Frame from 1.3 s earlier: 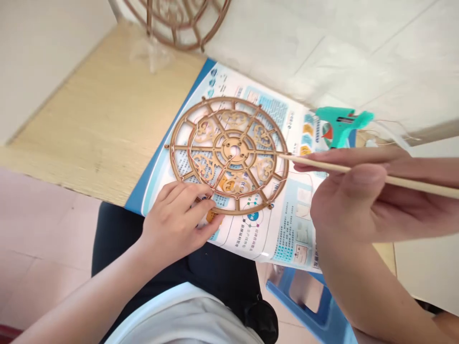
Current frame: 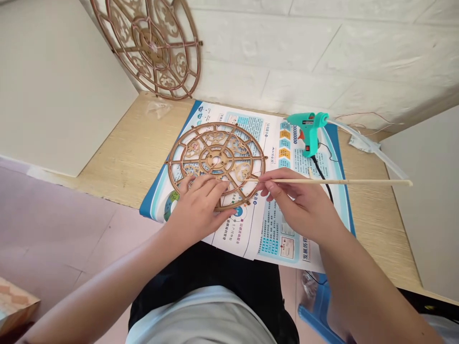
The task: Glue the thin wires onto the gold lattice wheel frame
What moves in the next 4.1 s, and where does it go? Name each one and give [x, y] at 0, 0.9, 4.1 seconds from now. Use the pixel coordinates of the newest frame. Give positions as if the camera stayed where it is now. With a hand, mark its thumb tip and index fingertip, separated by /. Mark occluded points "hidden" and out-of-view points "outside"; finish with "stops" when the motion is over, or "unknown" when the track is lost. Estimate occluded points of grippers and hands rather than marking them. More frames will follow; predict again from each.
gold lattice wheel with thin wires: [217, 161] [209, 166] [204, 160]
long wooden stick: [330, 182] [275, 233] [288, 164]
left hand: [234, 209]/[229, 189] [227, 226]/[231, 214] [223, 197]/[225, 193]
right hand: [265, 183]/[256, 181] [235, 213]/[243, 212] [282, 193]/[308, 218]

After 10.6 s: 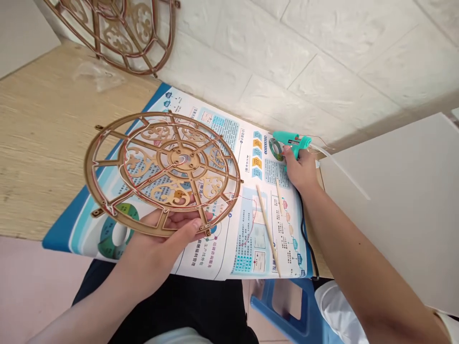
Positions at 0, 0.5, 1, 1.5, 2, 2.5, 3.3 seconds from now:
long wooden stick: [268, 229] [268, 229] [308, 198] [246, 169] [240, 176] [244, 186] [239, 184]
left hand: [206, 212]/[203, 210] [207, 215]/[203, 208] [203, 212]/[205, 207] [203, 211]/[206, 204] [203, 211]/[208, 197] [203, 212]/[204, 205] [204, 211]/[210, 201]
right hand: [283, 143]/[285, 157] [270, 220]/[287, 234] [286, 203]/[288, 214] [216, 177]/[216, 183] [217, 178]/[215, 187] [219, 185]/[217, 192] [216, 187]/[217, 189]

